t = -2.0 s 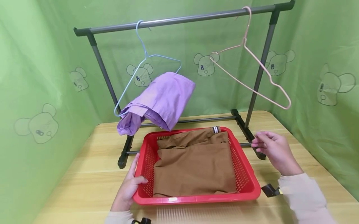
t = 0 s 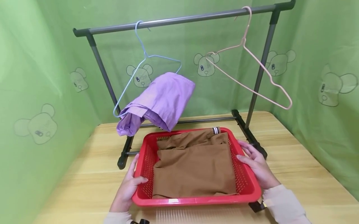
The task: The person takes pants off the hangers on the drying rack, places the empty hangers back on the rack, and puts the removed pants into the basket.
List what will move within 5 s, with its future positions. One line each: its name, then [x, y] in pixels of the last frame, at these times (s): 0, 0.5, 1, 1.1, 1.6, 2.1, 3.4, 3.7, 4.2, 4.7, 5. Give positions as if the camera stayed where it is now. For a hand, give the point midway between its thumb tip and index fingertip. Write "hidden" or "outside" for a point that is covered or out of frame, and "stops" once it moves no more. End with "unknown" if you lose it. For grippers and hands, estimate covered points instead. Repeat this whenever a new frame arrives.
light blue wire hanger: [146, 63] [146, 63] [146, 63] [146, 63] [145, 63] [147, 63] [144, 62] [142, 57] [140, 52] [140, 49] [140, 48]
purple pants: [159, 101] [159, 101] [159, 101] [159, 101] [156, 102] [160, 101] [158, 100] [157, 96] [157, 92] [160, 92] [160, 91]
left hand: [152, 164] [144, 152] [126, 125] [126, 122] [127, 100] [135, 98] [135, 93] [132, 92] [130, 91] stops

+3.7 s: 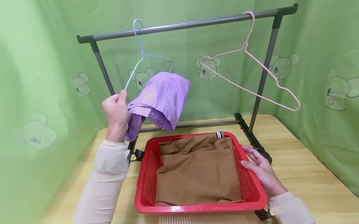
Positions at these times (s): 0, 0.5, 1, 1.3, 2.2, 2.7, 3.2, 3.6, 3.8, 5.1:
light blue wire hanger: [144, 62] [142, 57] [143, 54] [143, 53] [147, 62] [151, 69] [153, 73] [154, 74] [156, 74] [158, 73]
purple pants: [160, 101] [160, 97] [162, 97] [163, 96] [164, 105] [167, 110] [167, 115] [168, 115] [169, 116] [171, 116]
left hand: [134, 97] [132, 96] [132, 96] [131, 98] [134, 105] [138, 110] [141, 111] [142, 111] stops
right hand: [249, 151] [249, 151] [249, 151] [249, 152] [249, 152] [249, 152] [253, 149] [257, 143] [255, 138] [222, 124]

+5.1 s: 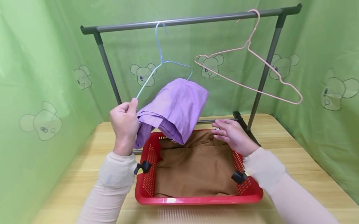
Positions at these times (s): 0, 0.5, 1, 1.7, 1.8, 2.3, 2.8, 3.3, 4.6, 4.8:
light blue wire hanger: [162, 68] [165, 68] [166, 68] [170, 68] [171, 68] [171, 70] [175, 72] [177, 74] [181, 75] [183, 77]
purple pants: [174, 111] [178, 112] [178, 112] [180, 111] [180, 111] [180, 113] [179, 116] [179, 116] [183, 115] [183, 114]
left hand: [148, 104] [149, 105] [151, 105] [153, 104] [153, 104] [153, 105] [154, 106] [155, 108] [161, 111] [161, 111]
right hand: [223, 121] [217, 120] [214, 117] [207, 105] [206, 105] [199, 107] [197, 107] [199, 107] stops

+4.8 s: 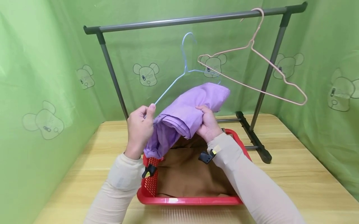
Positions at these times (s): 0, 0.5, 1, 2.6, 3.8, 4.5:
light blue wire hanger: [185, 77] [184, 78] [183, 78] [175, 78] [165, 84] [160, 85]
purple pants: [186, 114] [186, 114] [187, 111] hidden [205, 92] [203, 99]
left hand: [163, 111] [164, 112] [165, 112] [160, 113] [154, 116] [152, 114]

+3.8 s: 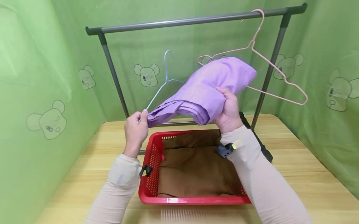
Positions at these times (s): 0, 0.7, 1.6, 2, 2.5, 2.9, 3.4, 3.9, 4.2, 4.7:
light blue wire hanger: [166, 85] [162, 85] stops
purple pants: [206, 93] [204, 100] [196, 116] [191, 124] [186, 138] [192, 144] [204, 147] [208, 150] [206, 153] [200, 157]
left hand: [156, 116] [154, 114] [150, 112] [149, 111] [150, 112] stops
right hand: [222, 86] [224, 89] [216, 103] [211, 110] [206, 124] [213, 130] [228, 135] [234, 137] [233, 135] [228, 137]

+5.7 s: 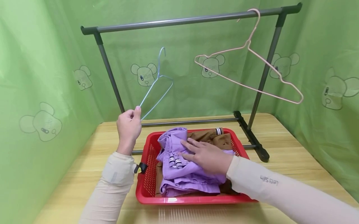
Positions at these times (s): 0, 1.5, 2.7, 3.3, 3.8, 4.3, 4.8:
light blue wire hanger: [158, 85] [158, 80] [149, 67] [148, 63] [149, 61] stops
left hand: [150, 113] [150, 110] [145, 104] [145, 101] [147, 98] [147, 96] [150, 94]
right hand: [196, 160] [197, 167] [199, 162] [201, 159] [207, 157] [214, 144] [228, 134]

